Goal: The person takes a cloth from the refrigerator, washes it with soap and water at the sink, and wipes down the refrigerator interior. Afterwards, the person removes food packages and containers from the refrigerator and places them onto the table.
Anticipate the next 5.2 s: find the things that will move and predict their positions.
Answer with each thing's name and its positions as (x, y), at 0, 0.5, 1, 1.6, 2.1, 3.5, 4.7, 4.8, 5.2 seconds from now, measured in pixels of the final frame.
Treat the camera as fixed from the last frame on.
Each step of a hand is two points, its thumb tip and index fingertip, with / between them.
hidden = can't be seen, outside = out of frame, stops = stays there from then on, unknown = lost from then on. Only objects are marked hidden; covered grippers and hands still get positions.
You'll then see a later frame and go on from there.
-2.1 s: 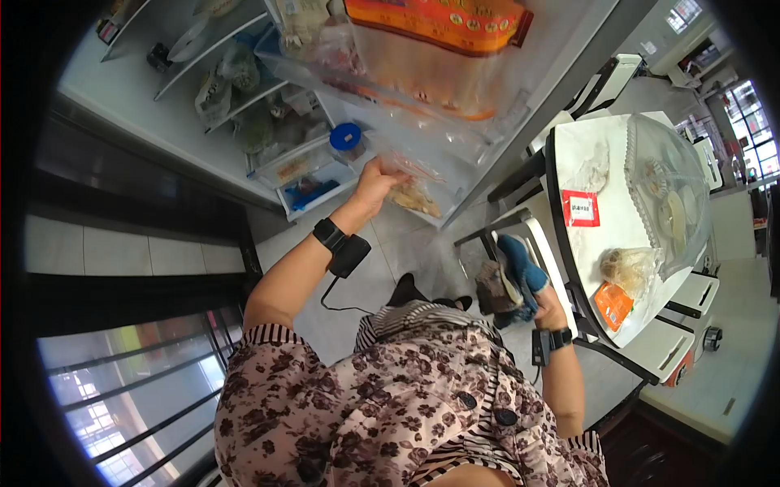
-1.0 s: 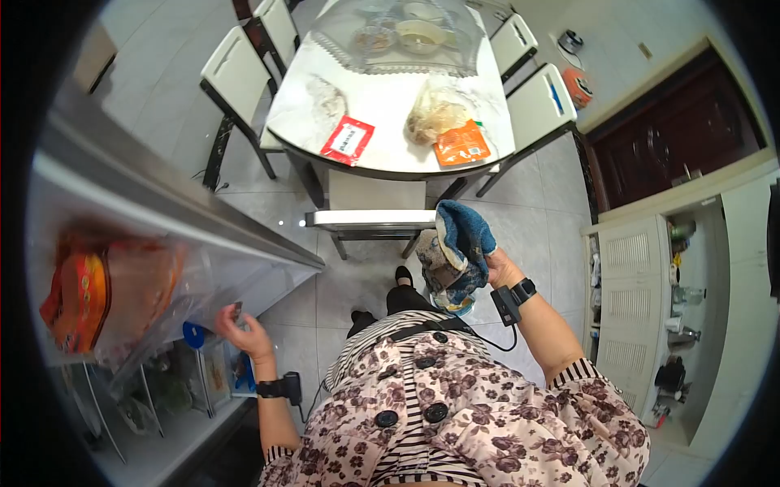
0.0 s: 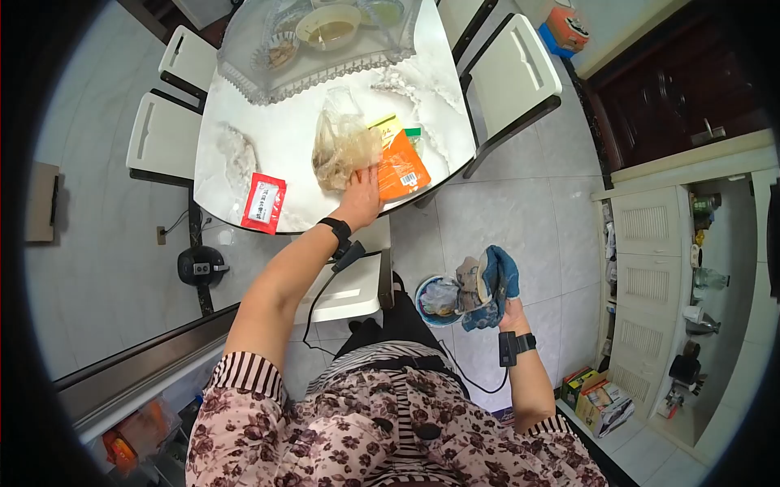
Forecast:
blue and gray cloth: (487, 287) (458, 226) (432, 226) (405, 288) (330, 383) (293, 333) (309, 365) (310, 365) (329, 356)
orange and yellow seasoning packet: (399, 164) (385, 138) (385, 223) (282, 313) (286, 356) (253, 401) (238, 382) (234, 381) (221, 364)
left hand: (384, 201)/(374, 162) (370, 156)/(386, 152) (341, 232)/(370, 220) (226, 308)/(249, 288) (280, 391)/(246, 336) (254, 409)/(248, 382) (230, 393)/(226, 383) (223, 390)/(222, 383) (208, 374)/(208, 371)
right hand: (509, 261)/(491, 246) (480, 210)/(447, 205) (433, 205)/(406, 190) (404, 275)/(369, 259) (316, 348)/(298, 336) (269, 322)/(264, 322) (294, 357)/(293, 355) (297, 358)/(296, 357) (312, 343)/(312, 342)

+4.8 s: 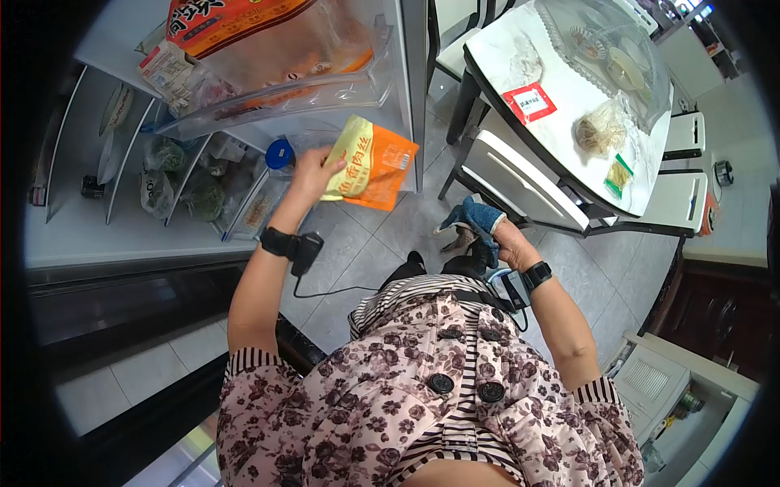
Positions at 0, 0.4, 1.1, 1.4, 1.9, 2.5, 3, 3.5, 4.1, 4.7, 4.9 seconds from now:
blue and gray cloth: (475, 226) (496, 236) (519, 250) (531, 259) (532, 253) (625, 263) (626, 205) (615, 202) (627, 243) (590, 204) (567, 194)
orange and yellow seasoning packet: (369, 163) (362, 139) (376, 148) (375, 142) (366, 145) (359, 150) (362, 137) stops
small green-edged food packet: (619, 175) (619, 175) (619, 175) (619, 175) (619, 175) (619, 175) (619, 175) (614, 186) (630, 228) (569, 166) (563, 185)
left hand: (343, 157)/(342, 152) (337, 130)/(335, 129) (369, 131)/(361, 128) (365, 124)/(356, 115) (390, 165)/(385, 162) (385, 168)/(378, 159) (445, 187)/(436, 179) (551, 180)/(551, 171) (620, 223)/(641, 202) (564, 175)/(569, 174) (561, 193)/(568, 182)
right hand: (474, 209)/(466, 209) (502, 212)/(490, 212) (534, 225)/(521, 224) (547, 235)/(535, 233) (555, 234)/(542, 229) (648, 250)/(632, 240) (630, 187)/(631, 197) (620, 192)/(619, 194) (635, 214)/(625, 211) (572, 197)/(584, 180) (561, 180)/(565, 178)

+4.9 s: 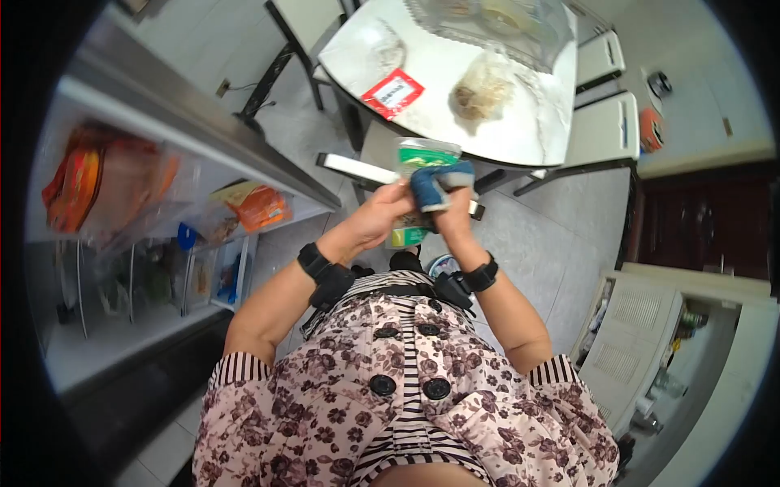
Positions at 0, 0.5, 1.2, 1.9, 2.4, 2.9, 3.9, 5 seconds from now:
blue and gray cloth: (436, 189) (385, 212) (345, 218) (385, 230) (459, 221) (545, 184) (522, 106) (522, 106)
small green-edged food packet: (418, 189) (374, 228) (313, 218) (279, 200) (285, 198) (247, 219) hidden hidden
clear plastic bag of food: (481, 93) (481, 93) (481, 93) (481, 93) (481, 93) (481, 93) (467, 96) (465, 135)
left hand: (418, 196)/(430, 179) (378, 224)/(393, 210) (300, 220)/(305, 203) (260, 198)/(263, 190) (268, 201)/(268, 191) (305, 193)/(299, 178) (466, 108)/(477, 99) (417, 137)/(422, 137)
right hand: (421, 181)/(430, 174) (415, 179)/(415, 172) (364, 194)/(365, 185) (446, 218)/(448, 203) (497, 209)/(497, 199) (557, 171)/(555, 166) (502, 91)/(504, 89) (536, 99)/(534, 111)

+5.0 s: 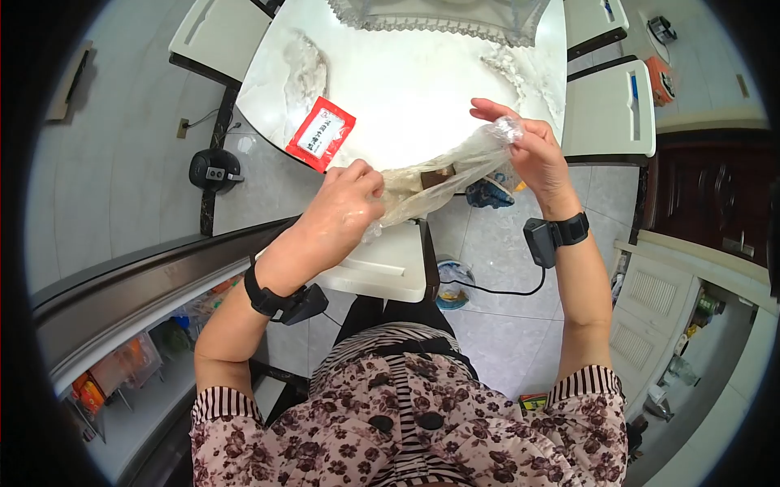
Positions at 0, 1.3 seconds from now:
right hand: (519, 123)/(518, 139) (468, 172)/(472, 124)

